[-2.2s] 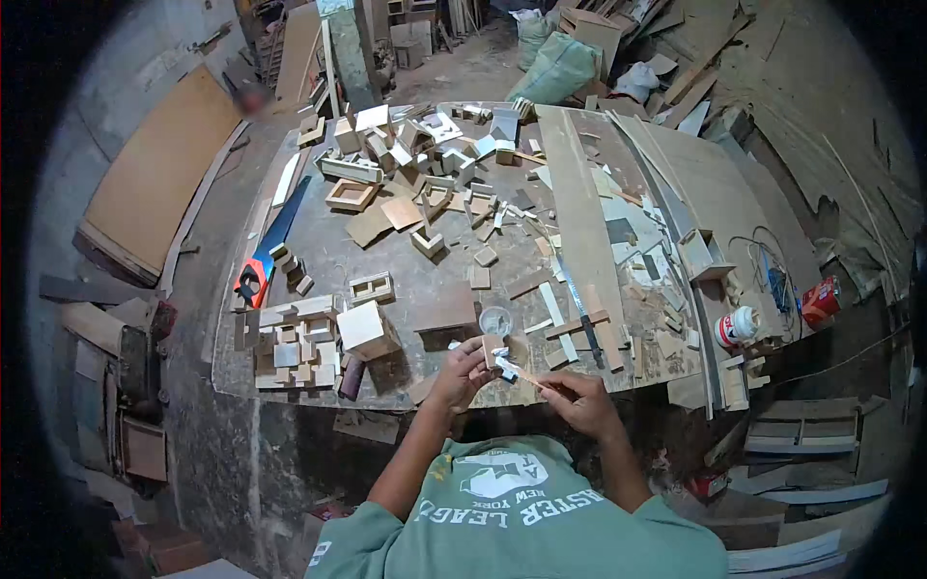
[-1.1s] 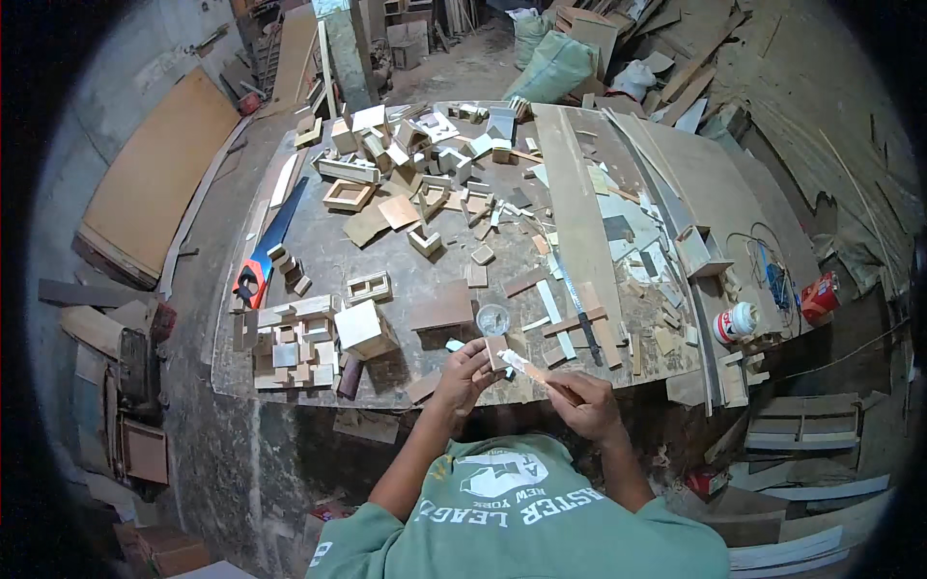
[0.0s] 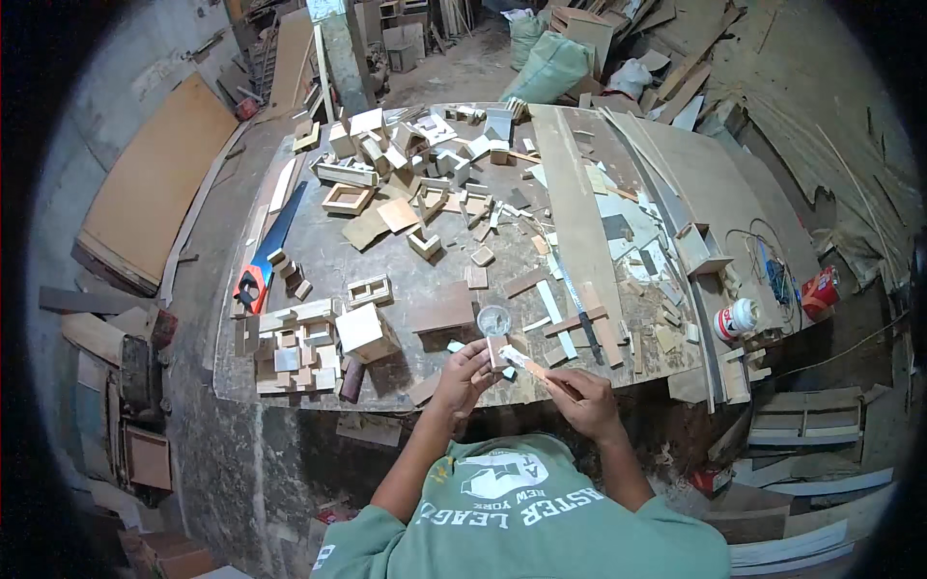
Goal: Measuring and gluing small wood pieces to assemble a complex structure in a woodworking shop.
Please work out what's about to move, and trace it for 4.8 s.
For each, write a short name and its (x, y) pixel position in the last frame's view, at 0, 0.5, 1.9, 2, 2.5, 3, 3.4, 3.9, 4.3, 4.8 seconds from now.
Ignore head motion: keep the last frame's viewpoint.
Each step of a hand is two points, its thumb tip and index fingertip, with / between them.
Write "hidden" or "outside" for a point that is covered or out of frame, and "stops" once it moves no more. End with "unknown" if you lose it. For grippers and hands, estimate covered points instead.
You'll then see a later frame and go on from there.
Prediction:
small wooden block assembly: (498, 352) (496, 353) (494, 355) (493, 355) (496, 356) (495, 361) (490, 357) (483, 357) stops
flat wooden glue spreader stick: (530, 366) (537, 361) (532, 362) (527, 370) (525, 373) (529, 364) (518, 374) (512, 378) (519, 354) (500, 328)
left hand: (486, 352)/(495, 343) (485, 352)/(495, 343) (482, 357)/(493, 346) (482, 356)/(493, 346) (484, 358)/(494, 348) (485, 360)/(497, 350) (479, 358)/(490, 349) (470, 359)/(481, 348) stops
right hand: (552, 388)/(553, 374) (559, 381)/(556, 368) (556, 380)/(555, 368) (554, 386)/(552, 374) (554, 390)/(552, 377) (553, 384)/(553, 371) (543, 393)/(543, 380) (541, 395)/(538, 383) (533, 373)/(538, 356) (505, 352)/(509, 362)

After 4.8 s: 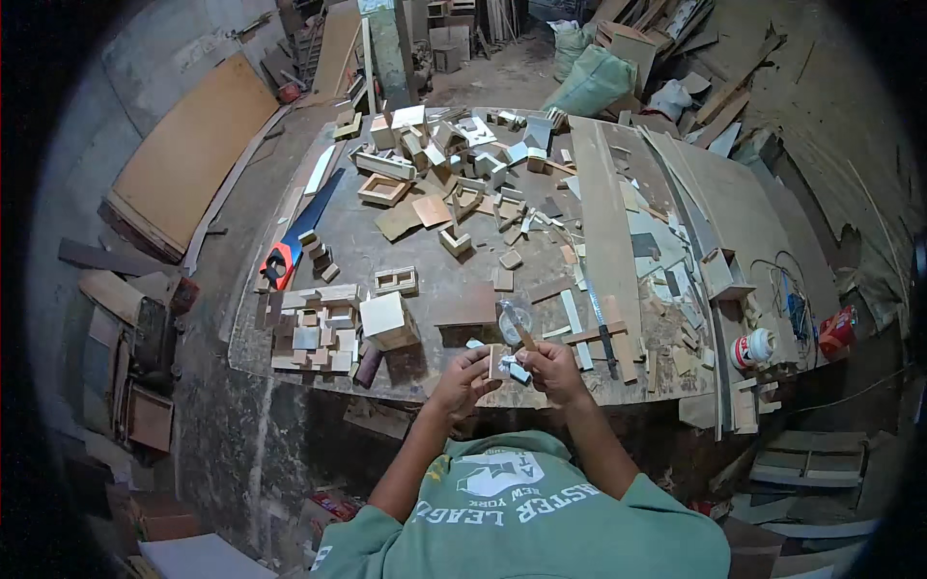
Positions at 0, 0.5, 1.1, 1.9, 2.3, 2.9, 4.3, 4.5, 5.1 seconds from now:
small wooden block assembly: (500, 362) (535, 359) (558, 370) (575, 364) (579, 364) (581, 367) (459, 389) (460, 371) (465, 358)
flat wooden glue spreader stick: (520, 329) (549, 326) (571, 333) (585, 329) (594, 334) (604, 337) (516, 298) stops
left hand: (489, 360)/(498, 350) (524, 358)/(531, 346) (550, 368)/(555, 355) (566, 363)/(570, 350) (569, 363)/(572, 351) (570, 366)/(574, 353) (447, 396)/(453, 384) (448, 377)/(456, 366) (452, 361)/(461, 351)
right hand: (522, 353)/(525, 364) (551, 354)/(557, 360) (577, 359)/(578, 368) (591, 360)/(591, 366) (595, 360)/(594, 363) (601, 360)/(604, 363) (518, 318)/(525, 315) stops

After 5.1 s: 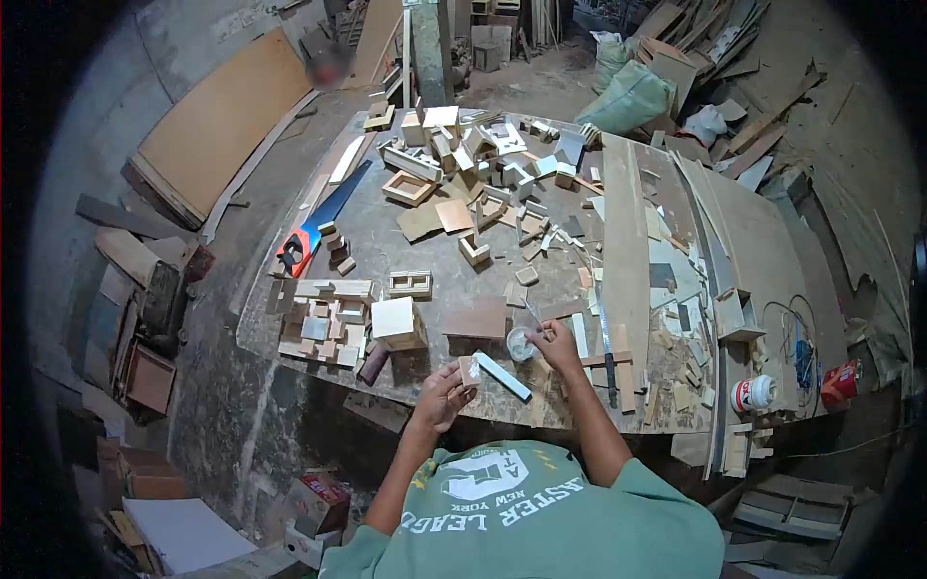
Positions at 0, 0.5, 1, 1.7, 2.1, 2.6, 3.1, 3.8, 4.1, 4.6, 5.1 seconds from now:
small wooden block assembly: (469, 371) (480, 367) (494, 375) (498, 377) (483, 357) (490, 357) (492, 353) (492, 349) (483, 346) stops
flat wooden glue spreader stick: (535, 316) (539, 305) (501, 328) (521, 333) (514, 348) (520, 358) (533, 380) (529, 360) (520, 383) (518, 370) (523, 371)
left hand: (457, 372)/(467, 362) (468, 368)/(477, 357) (485, 374)/(494, 360) (487, 376)/(498, 364) (470, 361)/(477, 349) (477, 358)/(482, 349) (479, 355)/(485, 345) (476, 351)/(483, 341) (469, 349)/(477, 339) (471, 359)/(486, 350) (470, 352)/(478, 343)
right hand: (527, 335)/(537, 330) (529, 333)/(539, 326) (504, 365)/(506, 336) (519, 371)/(519, 340) (536, 376)/(527, 350) (540, 386)/(534, 360) (558, 404)/(549, 379) (545, 388)/(540, 361) (542, 410)/(536, 382) (536, 395)/(526, 370) (544, 405)/(534, 380)

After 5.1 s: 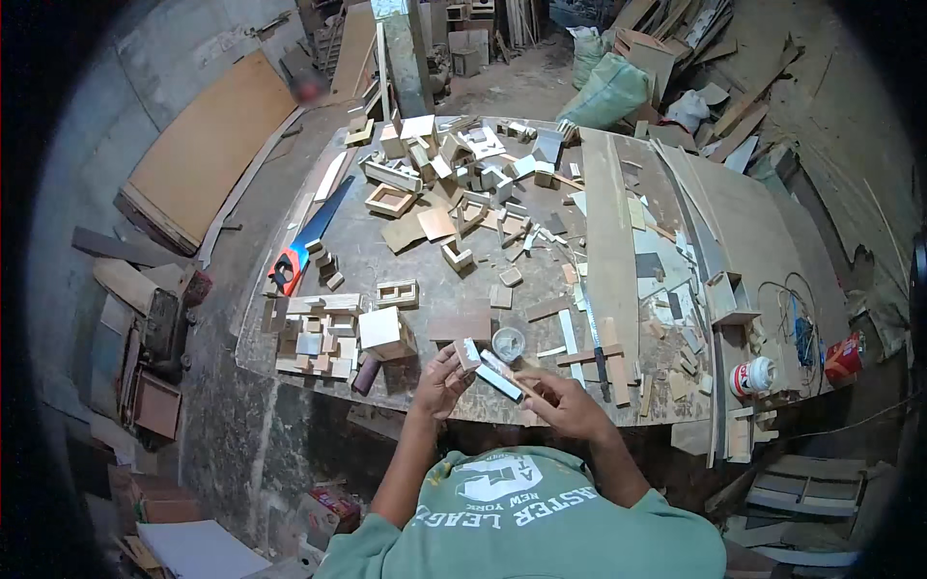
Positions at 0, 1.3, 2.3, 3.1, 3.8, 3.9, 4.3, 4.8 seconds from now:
small wooden block assembly: (468, 353) (470, 353) (460, 353) (475, 372) (479, 379) (479, 378) (486, 380) (492, 384)
flat wooden glue spreader stick: (505, 372) (504, 370) (489, 365) (517, 377) (505, 382) (505, 380) (511, 384) (524, 387)
left hand: (454, 357)/(463, 348) (454, 356)/(463, 344) (447, 353)/(455, 341) (464, 364)/(477, 368) (467, 371)/(481, 373) (467, 372)/(482, 374) (470, 373)/(483, 377) (480, 374)/(491, 379)
right hand: (529, 405)/(517, 380) (525, 404)/(517, 374) (514, 402)/(506, 374) (547, 376)/(543, 366) (540, 375)/(537, 362) (543, 373)/(540, 359) (542, 378)/(537, 362) (557, 381)/(554, 366)

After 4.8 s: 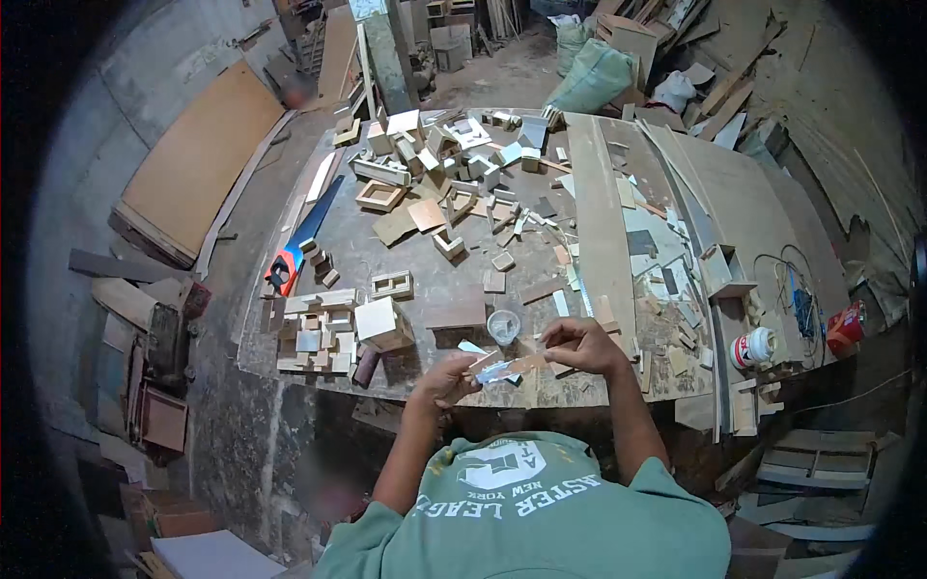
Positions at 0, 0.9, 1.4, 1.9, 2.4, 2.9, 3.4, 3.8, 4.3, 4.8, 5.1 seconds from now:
small wooden block assembly: (488, 366) (480, 385) (424, 393) (357, 439) (338, 473) (313, 445) (285, 366) (301, 342) (286, 358) (302, 343) (288, 360)
flat wooden glue spreader stick: (519, 366) (530, 319) (502, 316) (511, 317) stops
left hand: (475, 357)/(486, 361) (462, 387)/(471, 385) (417, 401)/(408, 389) (354, 444)/(344, 436) (337, 473)/(328, 469) (315, 446)/(305, 440) (278, 414)/(275, 411) (279, 373)/(279, 368) (280, 363)/(282, 356) (288, 365)/(289, 353) (293, 364)/(293, 357)
right hand: (552, 358)/(548, 343) (548, 312)/(548, 309) (505, 316)/(503, 311) (375, 443)/(360, 424) (353, 480)/(339, 462) (323, 452)/(310, 435) (291, 380)/(279, 356) (303, 353)/(302, 333) (293, 365)/(291, 354) (303, 352)/(300, 342) (289, 366)/(285, 352)

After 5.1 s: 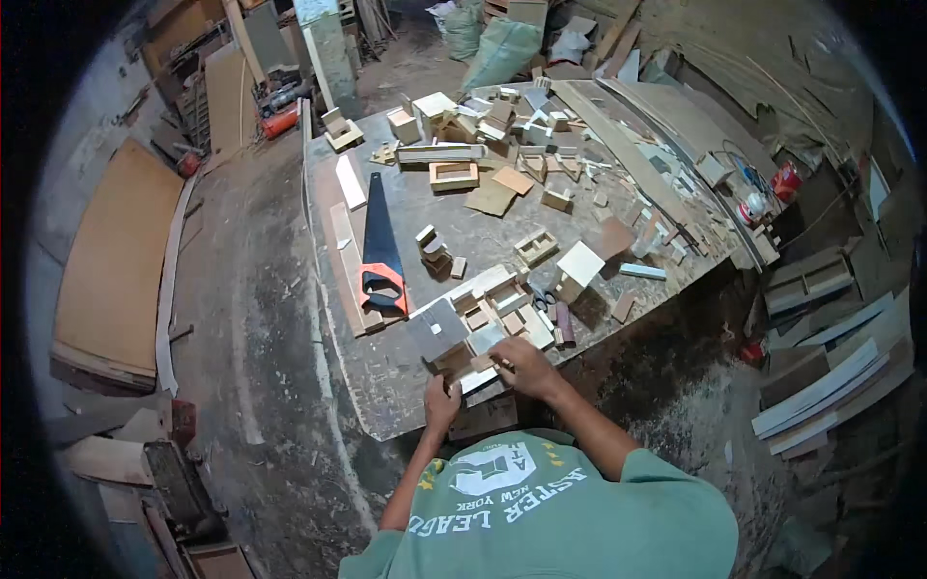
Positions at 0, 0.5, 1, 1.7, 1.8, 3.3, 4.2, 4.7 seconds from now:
small wooden block assembly: (500, 362) (556, 308) (476, 360) (463, 373) stops
right hand: (501, 368)/(494, 354) (560, 319)/(560, 308) (483, 364)/(477, 358) (480, 364)/(473, 364) (480, 364)/(473, 364) (479, 367)/(476, 366) (486, 370)/(482, 370) (487, 367)/(485, 369)

